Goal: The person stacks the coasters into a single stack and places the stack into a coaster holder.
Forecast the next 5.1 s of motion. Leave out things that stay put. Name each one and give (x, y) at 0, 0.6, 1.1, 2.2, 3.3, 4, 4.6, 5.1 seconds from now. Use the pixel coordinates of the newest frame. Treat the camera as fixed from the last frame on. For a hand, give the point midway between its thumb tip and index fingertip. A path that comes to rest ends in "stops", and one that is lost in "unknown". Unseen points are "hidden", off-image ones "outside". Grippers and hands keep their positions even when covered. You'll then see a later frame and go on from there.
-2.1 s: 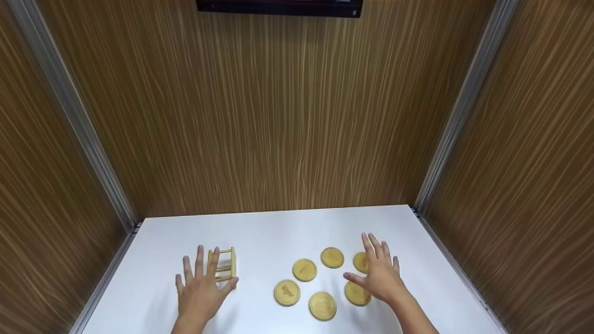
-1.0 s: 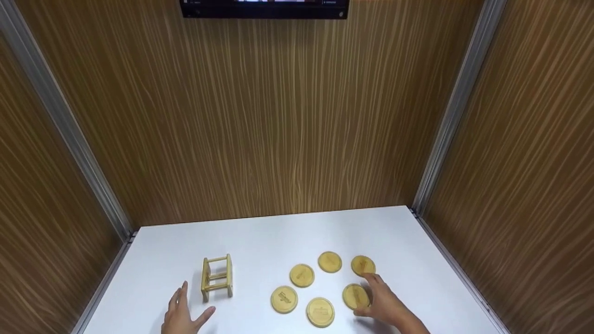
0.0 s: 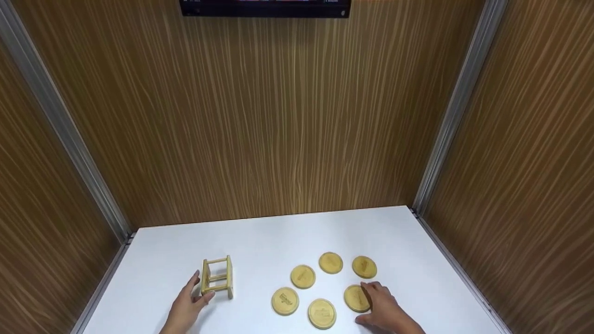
round wooden coaster: (357, 298) (357, 298) (358, 298) (354, 296) (346, 294) (341, 296) (336, 297) (330, 303)
right hand: (361, 299) (361, 298) (362, 296) (358, 295) (351, 293) (345, 295) (340, 297) (334, 302)

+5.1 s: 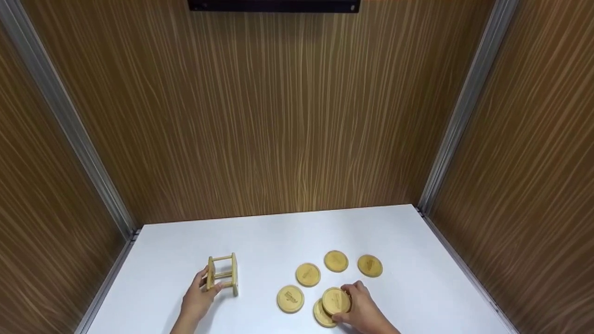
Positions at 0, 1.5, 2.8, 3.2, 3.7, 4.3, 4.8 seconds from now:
right hand: (340, 300) (332, 309) (332, 309) (333, 310) (332, 309) (332, 308) (347, 285)

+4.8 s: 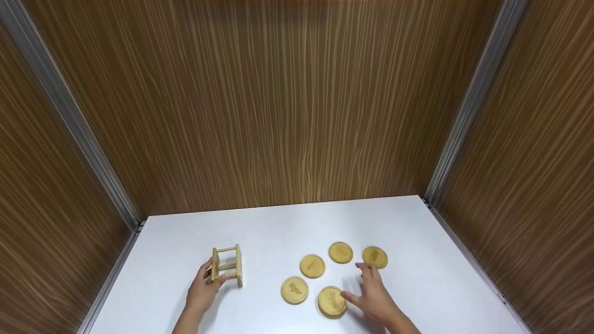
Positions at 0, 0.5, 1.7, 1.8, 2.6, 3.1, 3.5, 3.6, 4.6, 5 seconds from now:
round wooden coaster: (375, 257) (375, 257) (375, 257) (375, 257) (375, 257) (376, 258) (376, 260) (375, 260) (369, 265) (365, 268)
right hand: (352, 276) (370, 265) (383, 258) (383, 257) (382, 256) (383, 257) (382, 258) (382, 258) (376, 264) (371, 266)

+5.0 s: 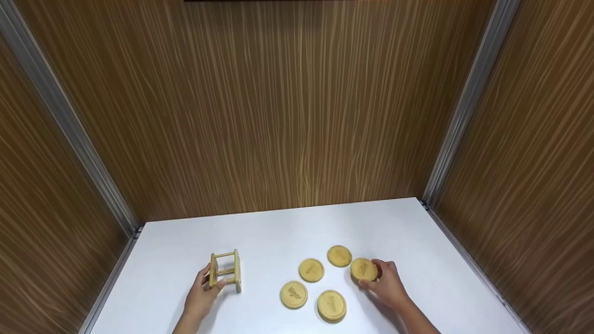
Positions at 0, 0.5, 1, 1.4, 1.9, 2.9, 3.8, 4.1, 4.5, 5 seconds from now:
round wooden coaster: (364, 271) (358, 275) (351, 280) (345, 285) (340, 288) (335, 298) (331, 302) stops
right hand: (370, 269) (366, 274) (359, 279) (352, 282) (347, 286) (338, 297) (336, 303) stops

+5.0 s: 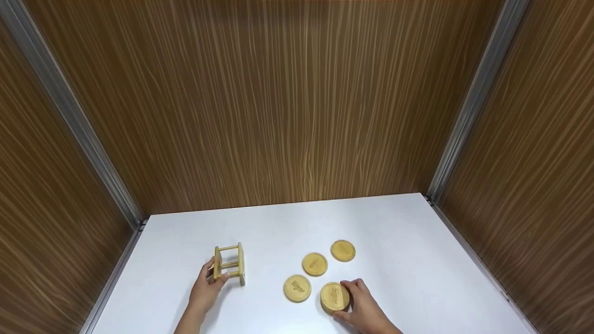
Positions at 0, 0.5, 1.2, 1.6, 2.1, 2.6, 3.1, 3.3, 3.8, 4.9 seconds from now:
right hand: (340, 296) (340, 296) (340, 291) (342, 278) (349, 268) (353, 262) (355, 256) (353, 254) stops

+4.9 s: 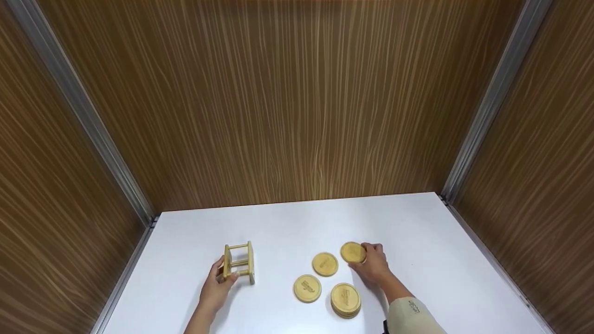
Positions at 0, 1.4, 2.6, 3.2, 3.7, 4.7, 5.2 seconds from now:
round wooden coaster: (353, 252) (354, 257) (348, 272) (347, 283) (345, 289) (346, 295) (345, 295)
right hand: (361, 251) (363, 256) (357, 272) (355, 282) (351, 289) (351, 296) (352, 296)

